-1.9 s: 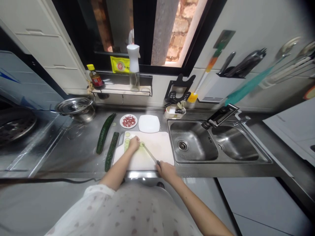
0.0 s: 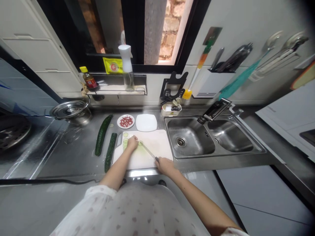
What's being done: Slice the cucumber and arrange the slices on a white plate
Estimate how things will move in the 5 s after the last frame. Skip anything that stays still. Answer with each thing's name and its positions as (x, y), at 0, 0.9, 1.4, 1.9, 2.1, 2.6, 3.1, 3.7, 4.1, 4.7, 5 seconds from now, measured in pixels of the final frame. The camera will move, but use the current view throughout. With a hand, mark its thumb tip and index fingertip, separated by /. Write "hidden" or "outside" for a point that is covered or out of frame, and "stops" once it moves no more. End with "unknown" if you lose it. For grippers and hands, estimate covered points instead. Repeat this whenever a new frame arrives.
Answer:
cucumber slice: (140, 143) (140, 143) (140, 143) (141, 143) (141, 143) (137, 150) (126, 156) stops
cucumber slice: (125, 134) (125, 134) (125, 134) (125, 134) (125, 134) (125, 134) (125, 134) (125, 134) (125, 134) (125, 134) (133, 135)
left hand: (136, 141)/(137, 140) (136, 141)/(137, 140) (137, 142)/(139, 141) (138, 142)/(139, 141) (138, 142)/(139, 142) (135, 150)/(136, 149) (123, 156)/(123, 155) (122, 151)/(123, 149) (124, 137)/(124, 133) (125, 134)/(125, 133) (130, 135)/(130, 134)

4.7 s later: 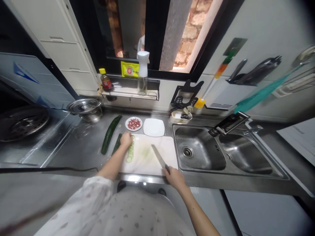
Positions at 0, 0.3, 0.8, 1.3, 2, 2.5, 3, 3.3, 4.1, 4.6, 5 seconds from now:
cucumber slice: (132, 137) (139, 139) (144, 146) stops
left hand: (131, 136)/(131, 135) (137, 138)/(136, 138) (143, 145)/(144, 144) (142, 143)/(145, 142) (141, 145)/(144, 142) stops

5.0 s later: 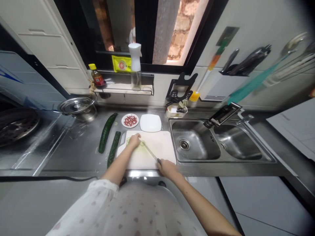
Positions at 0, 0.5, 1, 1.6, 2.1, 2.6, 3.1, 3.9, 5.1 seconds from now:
kitchen knife with black handle: (153, 154) (152, 152) (154, 154) (153, 154) (155, 157) (159, 157) (159, 155) (167, 149) (170, 147)
cucumber slice: (142, 144) (142, 144) (143, 143) (142, 143) (143, 143) (143, 143) (130, 156) (127, 158) hidden
left hand: (139, 140)/(140, 137) (139, 141)/(140, 137) (139, 140)/(140, 137) (139, 140)/(140, 137) (140, 143)/(142, 140) (141, 144)/(140, 143) (129, 157)/(128, 155) (124, 158)/(124, 157) (137, 141)/(138, 139)
right hand: (158, 162)/(161, 164) (157, 162)/(159, 163) (158, 163)/(161, 165) (159, 163)/(161, 165) (161, 167)/(164, 169) (163, 166)/(166, 169) (164, 163)/(166, 166) (169, 157)/(171, 158) (171, 154)/(175, 154)

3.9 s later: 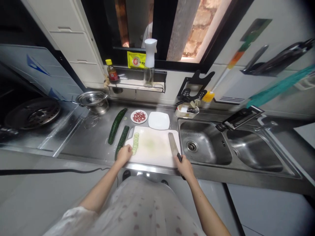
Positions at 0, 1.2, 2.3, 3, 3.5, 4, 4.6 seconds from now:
white square plate: (159, 121) (159, 121) (160, 119) (159, 124) (157, 139) (157, 141) (156, 142)
left hand: (130, 151)/(131, 151) (145, 137)/(145, 135) (150, 127)/(150, 128) (147, 130)/(148, 132) (143, 149)/(143, 150) (143, 152)/(143, 152) (143, 153)/(142, 153)
right hand: (175, 156)/(177, 158) (177, 153)/(181, 154) (168, 129)/(168, 128) unknown

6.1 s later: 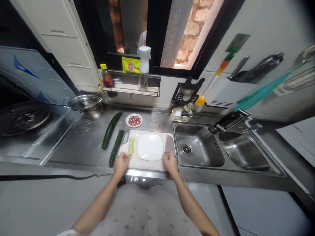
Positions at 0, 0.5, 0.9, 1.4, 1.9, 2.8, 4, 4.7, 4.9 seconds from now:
cucumber slice: (129, 157) (145, 143) (150, 137) (149, 140) (150, 137) stops
left hand: (129, 156)/(127, 158) (144, 141)/(143, 140) (146, 135)/(144, 132) (149, 135)/(149, 134) (151, 138)/(147, 130) (151, 138)/(146, 130) (149, 137)/(148, 134) (148, 139)/(150, 137) (148, 138)/(150, 136)
right hand: (165, 155)/(165, 152) (152, 142)/(151, 140) (152, 137)/(151, 138) (152, 139)/(151, 140) (153, 141)/(151, 142) (153, 141)/(151, 142) (153, 139)/(152, 141) (152, 142)/(151, 142) (152, 142)/(152, 143)

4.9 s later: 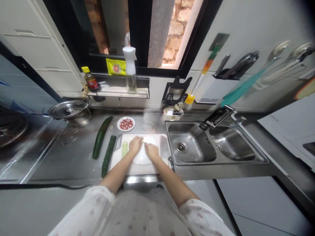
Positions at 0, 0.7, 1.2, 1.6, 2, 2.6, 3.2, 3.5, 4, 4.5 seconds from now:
left hand: (142, 141)/(143, 139) (142, 140)/(143, 137) (142, 140)/(143, 137) (142, 140)/(143, 137) (142, 140)/(143, 137) (134, 143)/(135, 140) (120, 157)/(119, 153) (121, 161)/(120, 158) (122, 163)/(121, 162) (122, 162)/(122, 162)
right hand: (145, 145)/(145, 145) (145, 144)/(145, 144) (145, 144)/(145, 143) (145, 144)/(145, 144) (145, 145)/(144, 143) (145, 143)/(145, 145) (149, 143)/(148, 141) (153, 151)/(151, 149) (152, 153)/(149, 151) (151, 155)/(148, 153)

